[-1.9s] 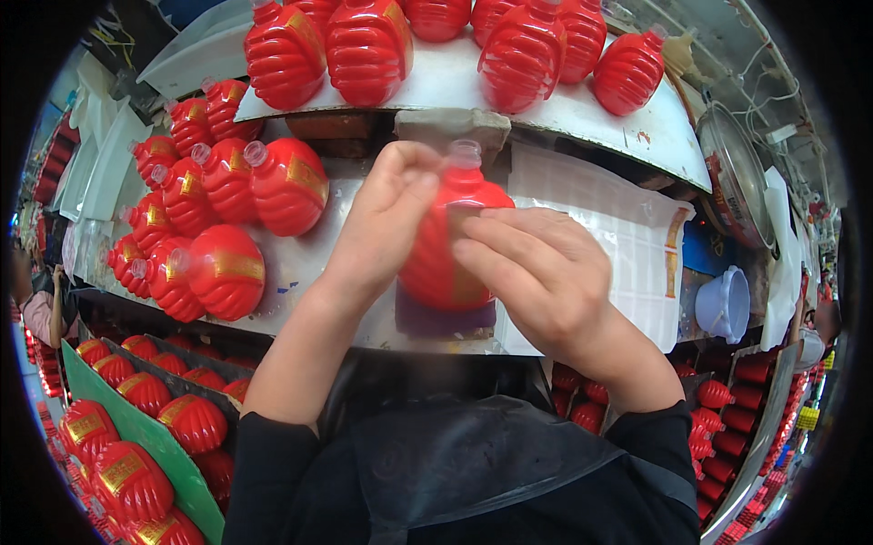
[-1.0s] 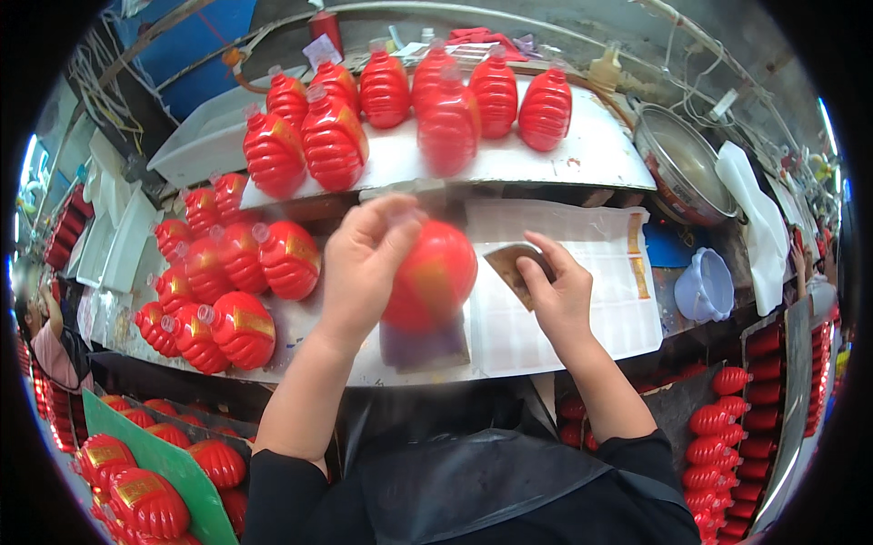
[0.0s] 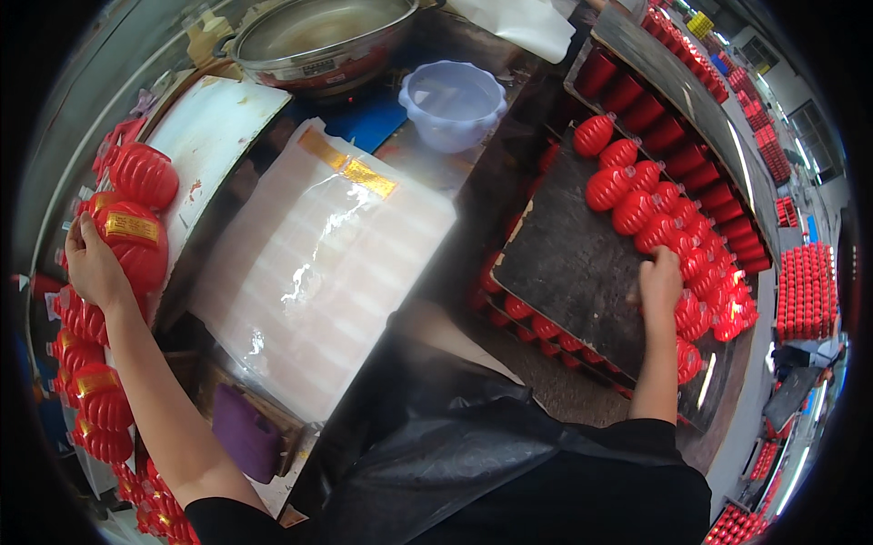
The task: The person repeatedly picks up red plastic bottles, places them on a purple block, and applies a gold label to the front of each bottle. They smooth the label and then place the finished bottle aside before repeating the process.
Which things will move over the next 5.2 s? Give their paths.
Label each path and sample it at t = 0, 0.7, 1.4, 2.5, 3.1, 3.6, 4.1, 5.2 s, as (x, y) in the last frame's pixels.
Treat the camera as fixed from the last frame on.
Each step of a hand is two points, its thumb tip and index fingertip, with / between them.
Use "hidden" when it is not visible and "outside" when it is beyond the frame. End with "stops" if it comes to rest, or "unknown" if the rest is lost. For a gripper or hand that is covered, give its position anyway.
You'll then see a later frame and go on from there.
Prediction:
red ribbed plastic bottle: hidden (655, 294) (250, 451) (209, 421) (208, 417) (207, 421) stops
flat brown scraper card: (636, 292) (548, 328) (260, 396) (434, 222) (357, 303) (261, 411) hidden (258, 421)
gold label with red characters: (370, 177) (370, 177) hidden (380, 169) (385, 265) (200, 395) (192, 436) (194, 429)
left hand: (84, 215)/(81, 218) (139, 311)/(140, 296) (227, 485)/(195, 397) (212, 440)/(174, 426) (209, 438)/(175, 424) (214, 436)/(171, 422) (187, 414)/(163, 399) (212, 439)/(171, 411)
right hand: (647, 261)/(654, 251) (668, 273)/(677, 275) (187, 389)/(184, 371) (404, 187)/(403, 176) (424, 291)/(404, 284) (216, 390)/(216, 394) (247, 454)/(219, 450) (221, 427)/(176, 378)

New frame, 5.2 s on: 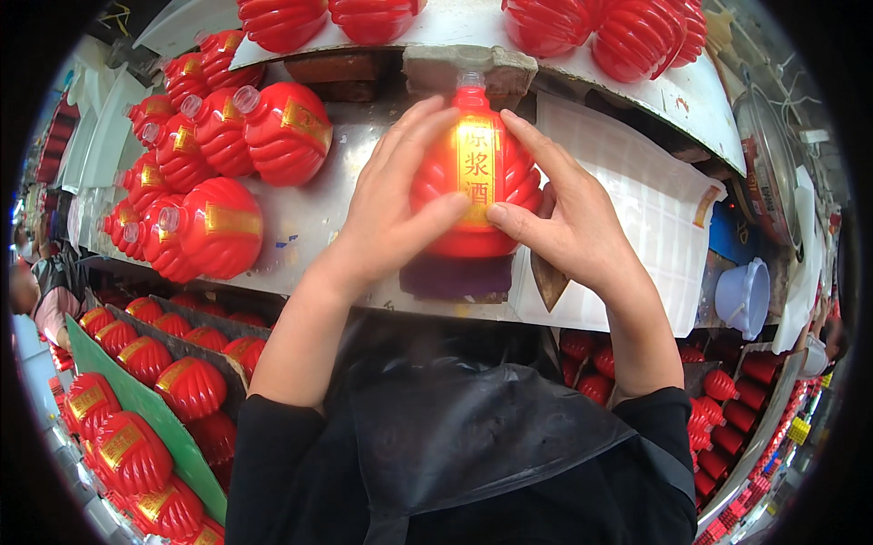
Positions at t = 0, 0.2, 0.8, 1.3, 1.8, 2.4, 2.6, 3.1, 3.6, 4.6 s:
red ribbed plastic bottle: (472, 177) (472, 175) (471, 175) (472, 177) (472, 177) (474, 179) (471, 175) (473, 173) (471, 175) (471, 211)
flat brown scraper card: (548, 272) (548, 273) (549, 273) (552, 271) (552, 269) (491, 148) (471, 208) (497, 256) (502, 96) (539, 268)
gold label with red characters: (475, 170) (475, 170) (476, 170) (475, 170) (476, 172) (476, 176) (475, 166) (474, 170) (474, 172) (478, 225)
left hand: (463, 201)/(450, 113) (456, 200)/(449, 113) (456, 201)/(451, 114) (459, 201)/(460, 114) (464, 203)/(477, 129) (460, 203)/(459, 111) (442, 181)/(436, 103) (436, 172)/(433, 100) (457, 189)/(434, 89) (466, 165)/(451, 146)
right hand: (493, 213)/(511, 115) (494, 211)/(511, 112) (495, 211)/(512, 115) (500, 199)/(513, 114) (498, 209)/(515, 118) (514, 148)/(505, 118) (506, 230)/(491, 221) (512, 276)/(502, 276) (494, 106)/(487, 68) (491, 185)/(501, 136)

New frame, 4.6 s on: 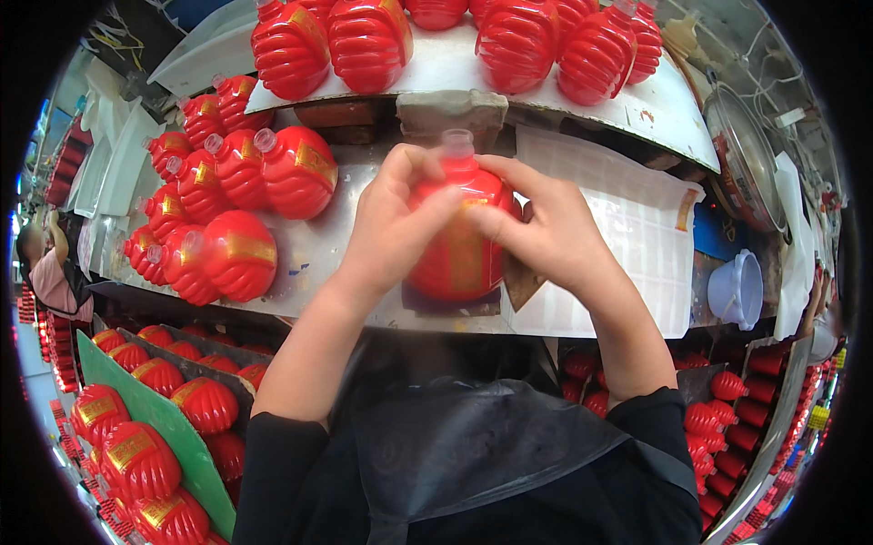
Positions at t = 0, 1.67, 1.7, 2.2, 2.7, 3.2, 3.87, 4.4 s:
red ribbed plastic bottle: (458, 232) (459, 201) (460, 201) (459, 214) (466, 225) (467, 227) (456, 213) (455, 228)
flat brown scraper card: (521, 277) (447, 287) (445, 288) (488, 225) (497, 155) (487, 163) (506, 248) (487, 189)
gold label with red characters: (465, 243) (464, 197) (464, 197) (468, 214) (473, 237) (471, 240) (454, 213) (469, 234)
left hand: (451, 192)/(438, 178) (439, 129)/(444, 141) (439, 129)/(444, 141) (428, 142)/(440, 144) (429, 156)/(439, 152) (460, 182)/(440, 153) (445, 134)/(428, 118) (442, 143)/(447, 133)
right hand: (473, 207)/(480, 166) (473, 272)/(467, 265) (475, 267)/(469, 261) (490, 231)/(485, 207) (499, 158)/(495, 120) (496, 162)/(491, 127) (504, 279)/(503, 273) (508, 184)/(513, 152)

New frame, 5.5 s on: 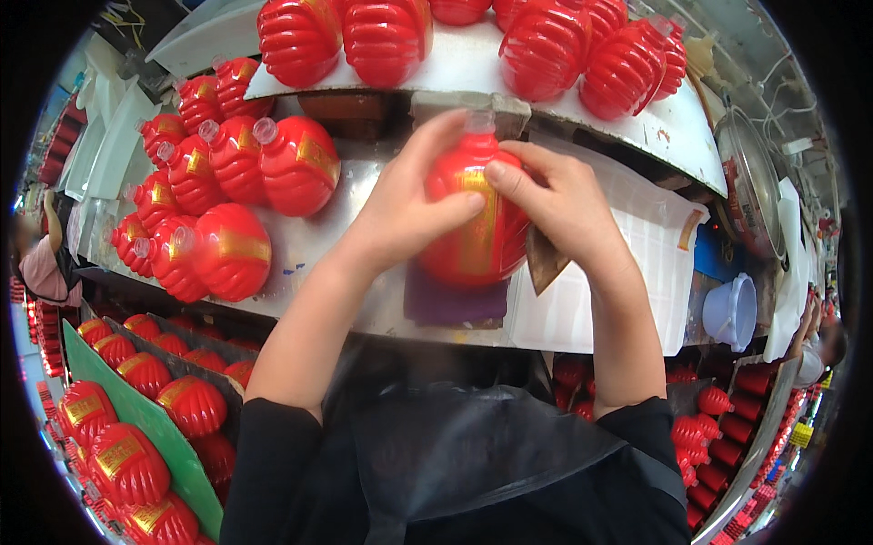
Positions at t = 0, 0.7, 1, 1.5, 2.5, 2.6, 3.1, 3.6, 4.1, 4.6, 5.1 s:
red ribbed plastic bottle: (475, 215) (473, 202) (475, 201) (476, 195) (470, 191) (469, 192) (468, 201) (475, 230) (470, 234) (499, 249) (676, 117)
flat brown scraper card: (544, 259) (492, 236) (534, 251) (567, 239) (556, 225) (525, 211) (464, 204) (524, 167) (499, 194) (639, 269) (652, 447)
gold label with red characters: (475, 222) (475, 191) (479, 196) (480, 188) (474, 184) (475, 186) (482, 185) (480, 244) (479, 253) (586, 175) (666, 115)
left hand: (480, 199)/(458, 115) (480, 127)/(469, 109) (482, 124)/(466, 113) (477, 120)/(458, 119) (421, 161)/(430, 144) (421, 158)/(434, 141) (438, 131)/(459, 135) (441, 178)/(466, 161) (483, 233)/(465, 155) (539, 224)/(539, 193) (706, 75)/(699, 78)
right hand: (493, 171)/(498, 153) (514, 260)/(512, 259) (528, 268)/(533, 264) (556, 243)/(567, 228) (566, 195)/(548, 191) (527, 215)/(524, 192) (480, 222)/(466, 207) (536, 177)/(528, 136) (516, 198)/(509, 155) (651, 267)/(651, 250) (677, 433)/(672, 432)

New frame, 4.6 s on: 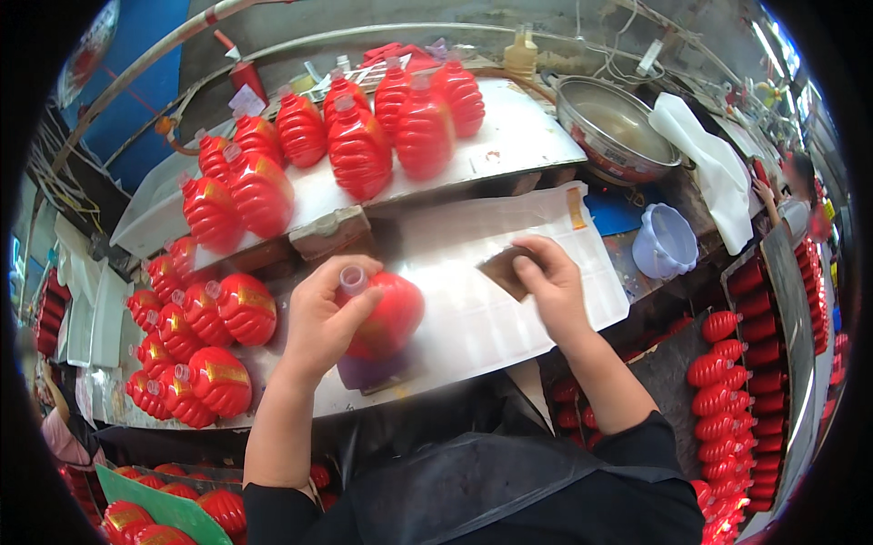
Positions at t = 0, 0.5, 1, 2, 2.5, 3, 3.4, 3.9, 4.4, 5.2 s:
red ribbed plastic bottle: (379, 313) (482, 137) (470, 119) (493, 128) stops
red ribbed plastic bottle: (711, 401) (711, 401) (707, 401) (607, 363) (346, 295) (348, 294) stops
flat brown scraper card: (507, 271) (673, 404) (691, 429) hidden hidden (583, 278) (559, 374) (503, 356) (403, 319) (399, 308)
gold label with red characters: (435, 229) (481, 139) (475, 119) (503, 119) (518, 120) (518, 120) (518, 120) hidden hidden hidden
gold label with red characters: (576, 208) (576, 208) (576, 208) (576, 208) (576, 208) (578, 210) (556, 291) (548, 333) (334, 256) (341, 284)
left hand: (377, 284)/(373, 264) (481, 86)/(480, 93) (475, 69)/(452, 53) (530, 383)/(548, 308) (312, 301)/(316, 274) (333, 305)/(301, 275) (325, 298)/(302, 275) (346, 302)/(312, 273) (338, 289)/(301, 255) (359, 299)/(334, 253)
right hand: (517, 263)/(509, 251) (689, 376)/(686, 378) (710, 404)/(727, 408) (654, 356)/(661, 347) (395, 308)/(396, 271) (585, 244)/(582, 230) (558, 330)/(556, 307) (556, 353)/(552, 346) (380, 286)/(368, 277) (367, 278)/(349, 249)

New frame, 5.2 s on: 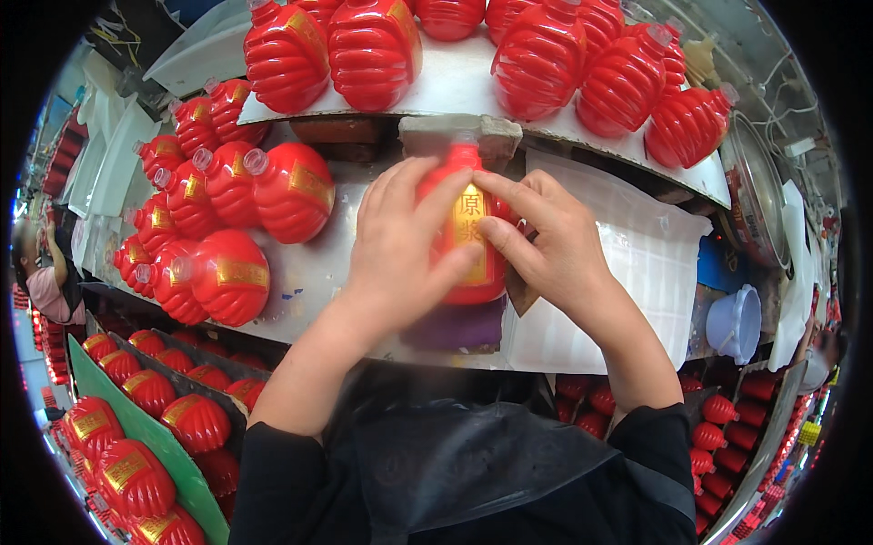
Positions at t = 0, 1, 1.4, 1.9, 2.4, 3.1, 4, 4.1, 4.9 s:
flat brown scraper card: (521, 283) (524, 324) (524, 323) (536, 314) (521, 319) (522, 321) (528, 317) (528, 317) (527, 304)
left hand: (469, 245)/(460, 171) (459, 253)/(441, 174) (455, 251)/(439, 172) (439, 239)/(436, 175) (455, 244)/(436, 173) unknown
right hand: (493, 224)/(485, 175) (479, 258)/(503, 177) (474, 259)/(506, 170) (501, 237)/(504, 171) (481, 249)/(504, 172) (482, 252)/(505, 172) (496, 244)/(502, 179) (494, 246)/(502, 178) (497, 238)/(497, 172)

